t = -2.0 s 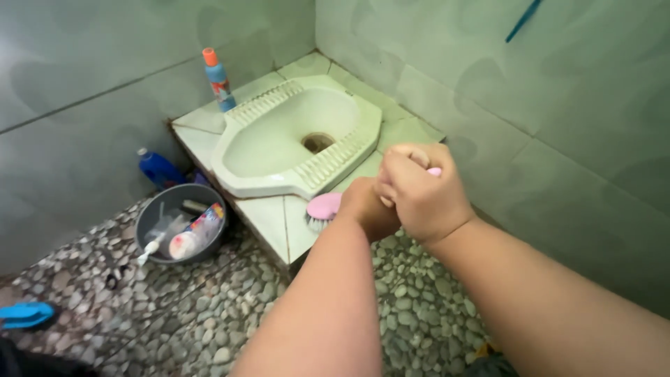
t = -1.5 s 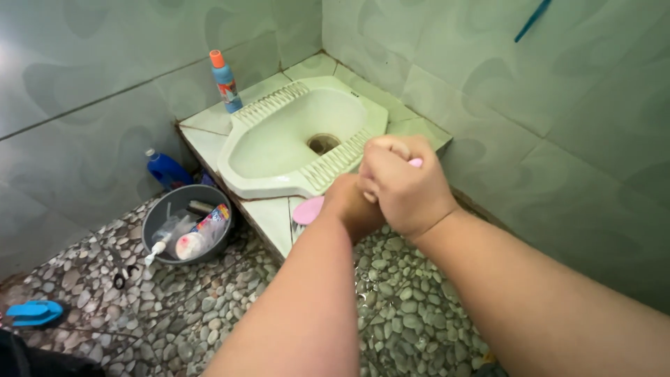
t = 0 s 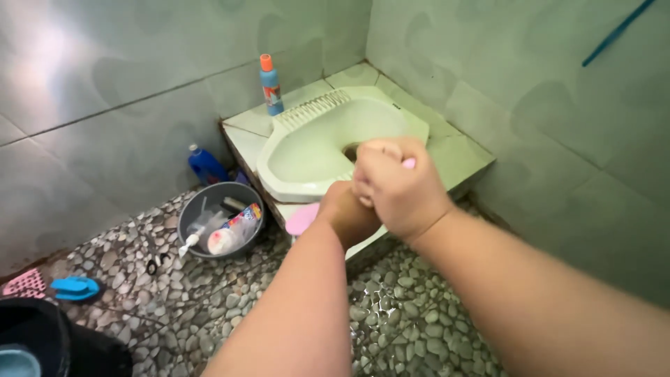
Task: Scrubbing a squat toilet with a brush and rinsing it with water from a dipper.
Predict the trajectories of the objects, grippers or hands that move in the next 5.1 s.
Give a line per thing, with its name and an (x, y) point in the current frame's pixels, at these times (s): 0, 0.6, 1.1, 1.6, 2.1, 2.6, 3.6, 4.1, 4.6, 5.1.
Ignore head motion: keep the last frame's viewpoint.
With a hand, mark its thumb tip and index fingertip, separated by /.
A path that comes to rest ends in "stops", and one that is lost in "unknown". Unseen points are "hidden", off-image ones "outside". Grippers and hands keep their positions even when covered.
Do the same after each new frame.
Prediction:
pink long-handled toilet brush: (307, 218) (339, 248) (348, 252) (346, 245) (365, 238) (371, 241) (417, 22) outside outside outside
right hand: (361, 167)/(370, 192) (407, 194)/(416, 215) (435, 214)/(446, 240) (412, 195)/(417, 221) (451, 203)/(462, 233) (447, 212)/(459, 242) outside outside outside outside

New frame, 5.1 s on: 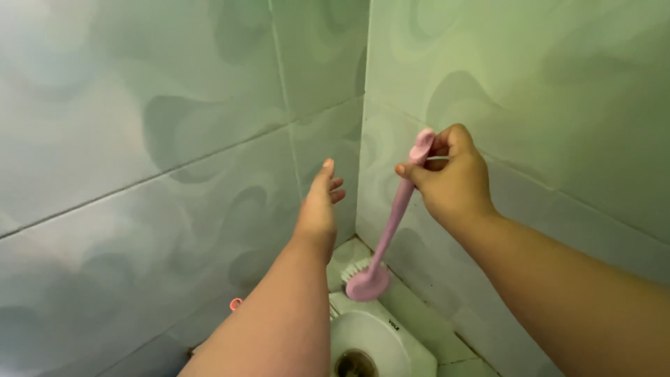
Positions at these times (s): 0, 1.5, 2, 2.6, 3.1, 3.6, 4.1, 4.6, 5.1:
pink long-handled toilet brush: (396, 218) (355, 198) (357, 195) (355, 166) (378, 197) (389, 198) (362, 183) (362, 178) (374, 170)
left hand: (331, 166)/(338, 178) (332, 155)/(349, 166) (337, 158)/(348, 164) (352, 174)/(355, 167) (365, 209)/(373, 198) (378, 193)/(389, 201) (366, 191)/(365, 181) (371, 192)/(364, 184) (371, 187)/(376, 184)
right hand: (402, 167)/(430, 152) (349, 157)/(355, 152) (352, 152)/(359, 147) (353, 139)/(369, 142) (371, 183)/(373, 188) (387, 184)/(389, 189) (376, 164)/(369, 166) (354, 142)/(368, 142) (373, 129)/(374, 139)

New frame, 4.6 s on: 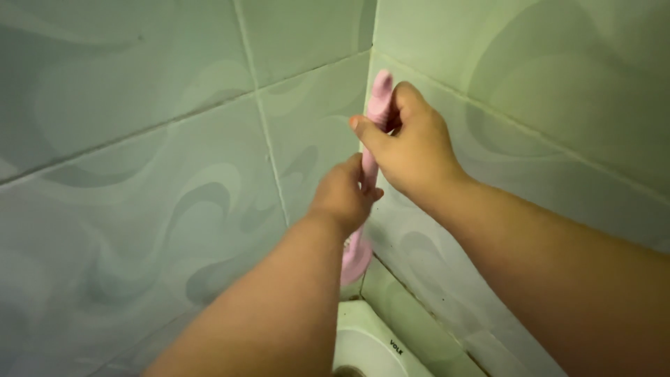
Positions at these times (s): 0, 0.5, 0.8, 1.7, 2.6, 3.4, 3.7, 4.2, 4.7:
pink long-handled toilet brush: (368, 176) (386, 163) (380, 175) (396, 145) (384, 167) (364, 157) (375, 214) (370, 233) (387, 224)
left hand: (380, 193)/(369, 181) (378, 183)/(385, 179) (378, 190)/(380, 186) (395, 158)/(395, 160) (390, 172)/(388, 177) (371, 193)/(368, 192) (381, 211)/(379, 211) (377, 231)/(376, 235) (393, 230)/(393, 232)
right hand: (359, 123)/(382, 123) (389, 101)/(390, 117) (387, 115)/(383, 125) (416, 73)/(413, 87) (406, 102)/(396, 113) (350, 164)/(362, 161) (380, 183)/(386, 189) (375, 204)/(384, 216) (393, 198)/(397, 211)

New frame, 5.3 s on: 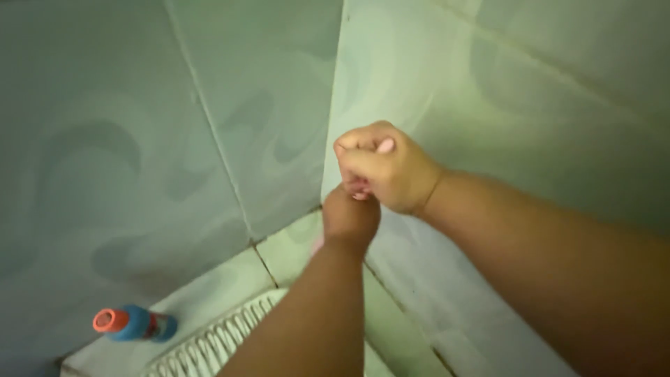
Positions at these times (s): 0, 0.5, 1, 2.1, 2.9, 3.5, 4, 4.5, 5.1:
pink long-handled toilet brush: (358, 195) (326, 157) (308, 159) (333, 172) (342, 190) (356, 186) (357, 210) (352, 199) (351, 196)
left hand: (370, 193)/(370, 194) (349, 167)/(344, 160) (354, 186)/(353, 167) (366, 193)/(363, 170) (368, 181)/(370, 172) (378, 183)/(374, 190) (377, 188)/(375, 186) (373, 179)/(364, 168) (364, 192)/(358, 196)
right hand: (345, 166)/(364, 182) (257, 197)/(292, 204) (191, 155)/(267, 194) (262, 198)/(293, 219) (287, 130)/(304, 163) (317, 129)/(323, 157) (304, 150)/(311, 173) (297, 138)/(313, 160) (346, 136)/(350, 164)

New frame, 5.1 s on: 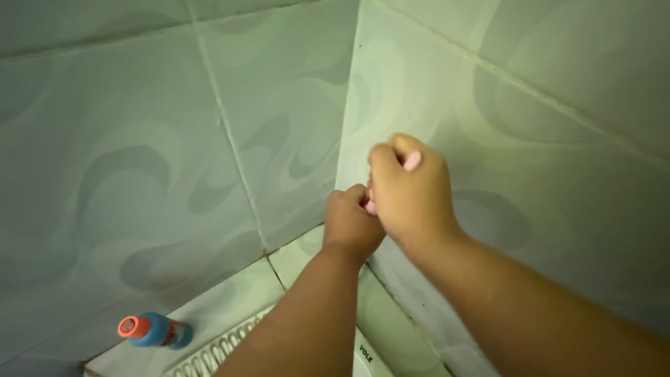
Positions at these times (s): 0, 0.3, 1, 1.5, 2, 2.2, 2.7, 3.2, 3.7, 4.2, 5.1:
pink long-handled toilet brush: (372, 207) (388, 234) (365, 218) (346, 182) (341, 169) (336, 167) (343, 172) stops
left hand: (386, 204)/(380, 207) (394, 229)/(397, 228) (369, 220)/(371, 221) (354, 194)/(344, 192) (323, 177)/(316, 170) (282, 156)/(294, 158) (212, 143)/(244, 148) (35, 178)/(114, 164) outside unknown
right hand: (376, 155)/(380, 179) (408, 191)/(404, 205) (379, 170)/(381, 191) (325, 141)/(340, 140) (326, 124)/(348, 111) (333, 110)/(344, 95) (323, 113)/(349, 111) (398, 134)/(382, 149) outside/(295, 325) unknown

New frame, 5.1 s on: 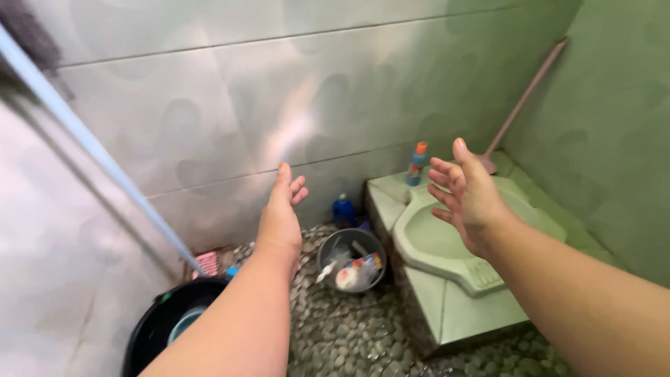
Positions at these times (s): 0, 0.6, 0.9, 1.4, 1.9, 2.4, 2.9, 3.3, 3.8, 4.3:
light blue plastic water dipper: (185, 325) (185, 325) (185, 325) (185, 325) (185, 325) (185, 325) (148, 347) (149, 346) (134, 356) (127, 355)
left hand: (283, 166)/(288, 169) (122, 266)/(156, 259) (105, 300)/(137, 287) (118, 307)/(148, 302) (137, 319)/(167, 315) (150, 320)/(172, 313) (160, 318)/(186, 304) (158, 321)/(183, 311) (151, 329)/(168, 329) (165, 327)/(187, 325)
right hand: (462, 141)/(434, 160) (282, 197)/(281, 208) (233, 235)/(239, 244) (196, 269)/(209, 276) (198, 299)/(218, 301) (202, 315)/(222, 312) (199, 325)/(217, 313) (201, 321)/(215, 318) (204, 345)/(208, 316) (189, 332)/(204, 337)

